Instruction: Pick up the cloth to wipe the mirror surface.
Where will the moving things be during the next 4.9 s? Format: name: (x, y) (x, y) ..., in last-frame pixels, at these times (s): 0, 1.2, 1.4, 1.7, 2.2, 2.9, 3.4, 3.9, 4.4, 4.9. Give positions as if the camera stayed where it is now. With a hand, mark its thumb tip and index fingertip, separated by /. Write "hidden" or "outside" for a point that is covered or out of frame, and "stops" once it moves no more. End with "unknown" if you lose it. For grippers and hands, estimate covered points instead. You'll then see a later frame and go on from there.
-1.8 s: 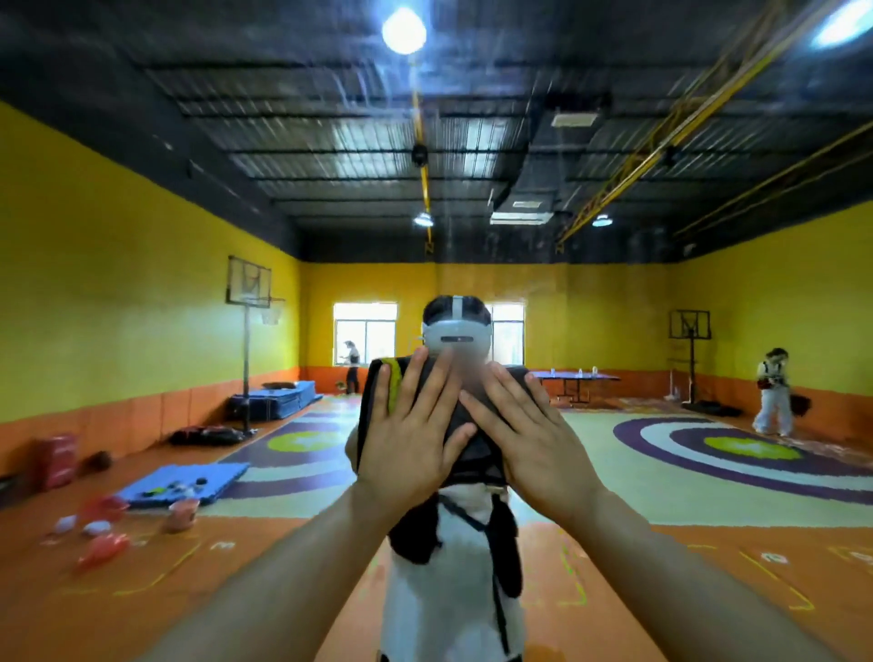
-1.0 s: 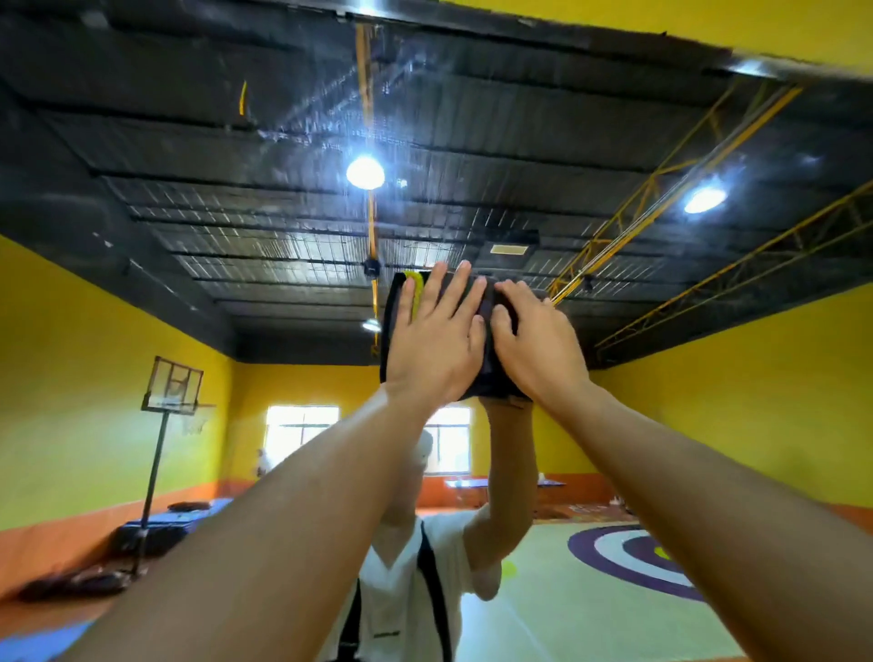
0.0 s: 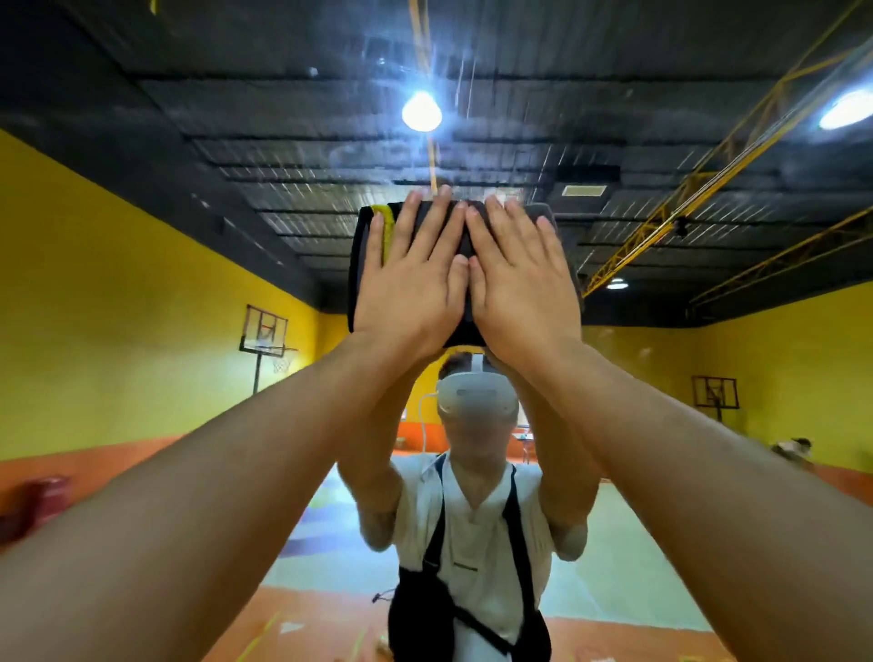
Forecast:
dark gray cloth with yellow-green trim: (461, 273) outside outside outside outside outside (583, 342) (587, 233) (617, 246) (726, 283)
left hand: (457, 253)/(453, 199) outside outside outside outside outside/(557, 587) (595, 325)/(571, 274) (590, 197)/(575, 148) (620, 220)/(602, 165) (731, 254)/(708, 201)
right hand: (473, 256)/(477, 207) outside outside outside outside outside/(583, 625) (614, 342)/(590, 293) (613, 192)/(612, 140) (633, 214)/(630, 163) (746, 257)/(736, 206)

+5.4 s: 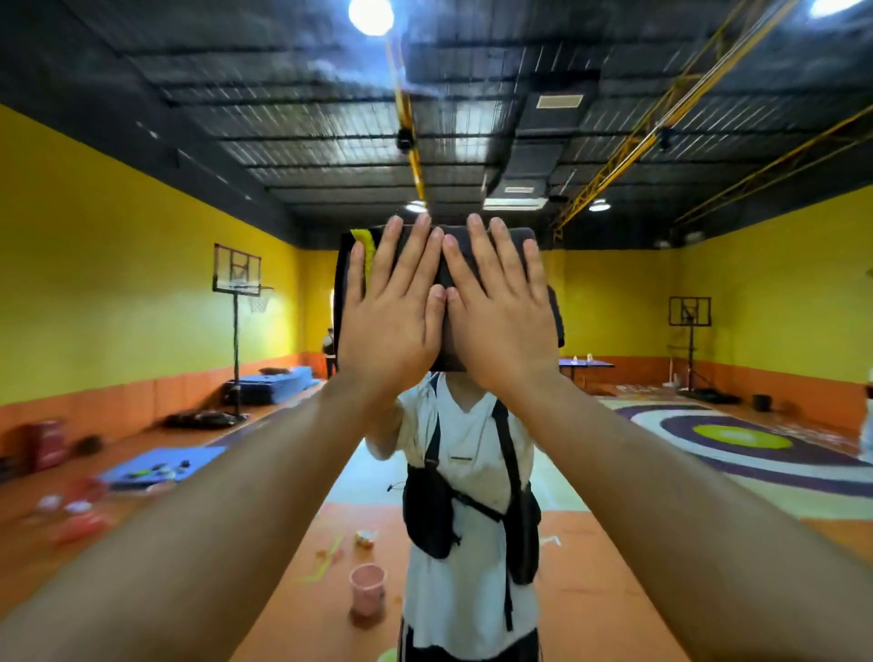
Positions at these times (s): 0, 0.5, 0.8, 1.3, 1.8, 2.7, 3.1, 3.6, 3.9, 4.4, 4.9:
dark gray cloth with yellow-green trim: (449, 298) (441, 538) outside outside outside (546, 345) (575, 142) (683, 124) (692, 158) (700, 293) (697, 476)
left hand: (433, 287)/(429, 231) (432, 532)/(427, 475) outside/(424, 660) outside outside (563, 336)/(542, 280) (585, 115)/(568, 60) (710, 82)/(692, 41) (702, 135)/(691, 79) (705, 282)/(696, 224) (700, 470)/(691, 411)
right hand: (455, 287)/(458, 235) (452, 528)/(450, 479) outside outside outside (583, 346)/(561, 298) (608, 126)/(587, 75) (738, 73)/(720, 42) (719, 131)/(731, 73) (714, 281)/(718, 228) (714, 466)/(709, 412)

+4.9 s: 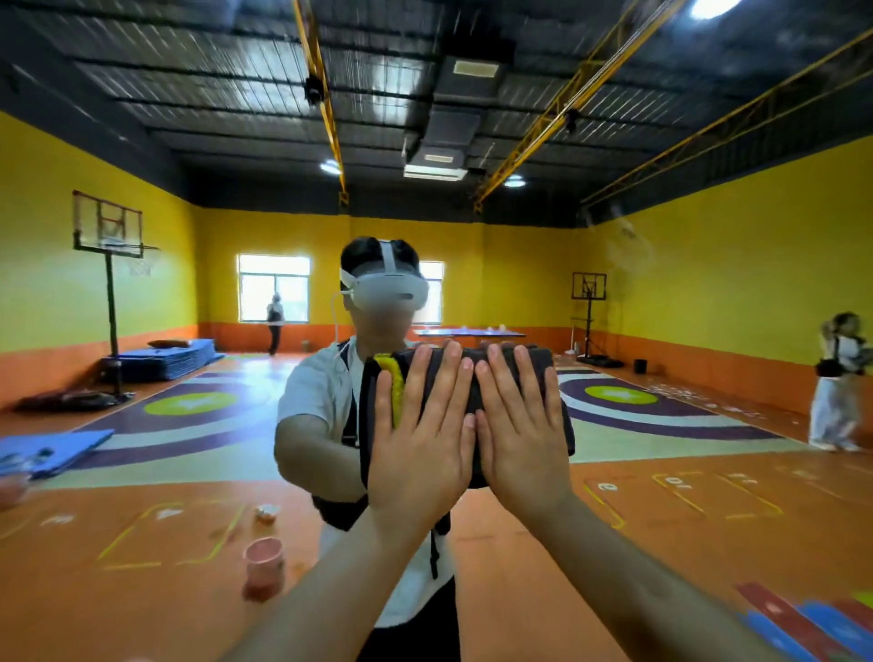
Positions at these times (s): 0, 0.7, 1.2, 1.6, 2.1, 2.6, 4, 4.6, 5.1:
dark gray cloth with yellow-green trim: (467, 416) outside outside outside outside (585, 401) (715, 133) (717, 280) (708, 437)
left hand: (468, 410)/(461, 355) outside outside outside outside/(563, 610) (600, 396)/(582, 341) (738, 106)/(732, 51) (734, 269)/(732, 217) (725, 439)/(716, 390)
right hand: (484, 406)/(485, 356) outside/(473, 660) outside outside outside/(587, 622) (628, 407)/(606, 353) (744, 119)/(746, 69) (741, 276)/(748, 229) (724, 437)/(727, 394)

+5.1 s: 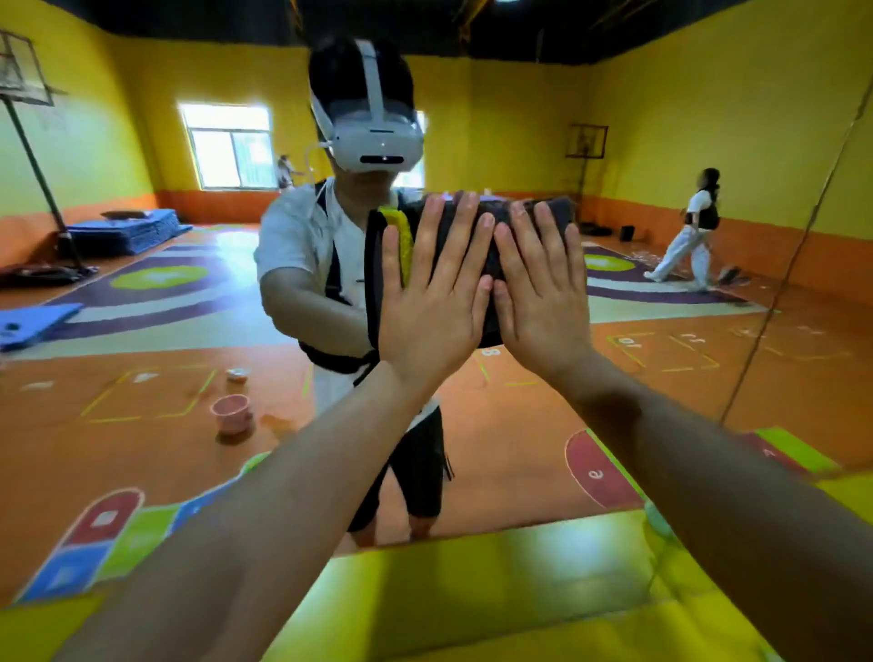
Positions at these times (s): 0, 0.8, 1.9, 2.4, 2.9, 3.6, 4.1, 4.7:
dark gray cloth with yellow-green trim: (475, 273) (461, 517) (521, 545) (560, 288) outside outside outside (737, 115)
left hand: (486, 273)/(481, 211) (464, 527)/(462, 491) (524, 553)/(520, 516) (574, 288)/(563, 227) outside outside outside (745, 100)/(757, 25)
right hand: (503, 273)/(509, 220) (469, 529)/(475, 495) (553, 546)/(539, 525) (601, 296)/(590, 245) outside outside outside (749, 114)/(779, 39)

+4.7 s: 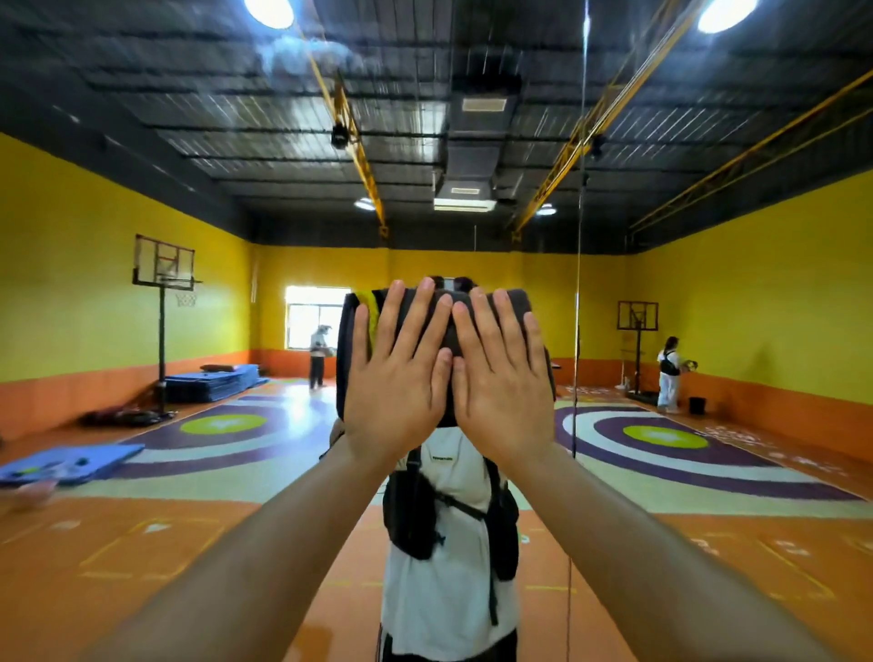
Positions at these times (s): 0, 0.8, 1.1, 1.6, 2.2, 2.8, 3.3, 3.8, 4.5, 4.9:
dark gray cloth with yellow-green trim: (445, 356) outside outside outside outside (497, 330) (536, 185) (570, 280) (547, 608) outside
left hand: (442, 347)/(439, 294) outside/(427, 631) outside outside outside (511, 321)/(496, 270) (555, 167)/(538, 116) (586, 278)/(580, 221) (557, 631)/(551, 563) outside
right hand: (461, 355)/(467, 301) outside/(447, 642) outside outside outside (534, 335)/(521, 280) (572, 180)/(564, 121) (595, 292)/(603, 236) (569, 625)/(573, 572) outside

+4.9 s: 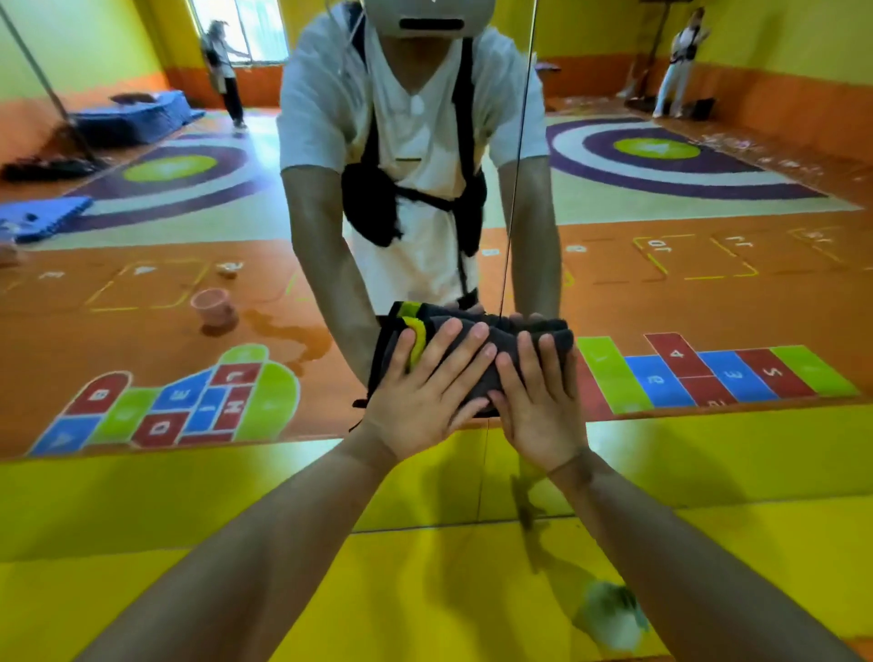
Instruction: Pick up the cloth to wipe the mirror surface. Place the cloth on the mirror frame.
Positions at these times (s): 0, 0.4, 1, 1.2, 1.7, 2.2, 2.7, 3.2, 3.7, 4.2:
dark gray cloth with yellow-green trim: (471, 369) (474, 471) (460, 570) (463, 606) (498, 614) (533, 597) (529, 588) (431, 593) (312, 602) (226, 609)
left hand: (483, 391)/(485, 336) (468, 478)/(492, 464) (462, 578)/(465, 546) (447, 618)/(465, 570) (474, 627)/(486, 579) outside/(442, 635) outside/(406, 631) (290, 655)/(289, 611) (165, 653)/(168, 616) outside/(58, 640)
right hand: (493, 383)/(503, 341) (504, 493)/(508, 466) (486, 592)/(477, 549) (477, 635)/(483, 600) (506, 615)/(508, 564) (505, 575)/(519, 540) (499, 556)/(516, 527) (402, 564)/(427, 534) (287, 573)/(321, 543) (207, 579)/(241, 546)

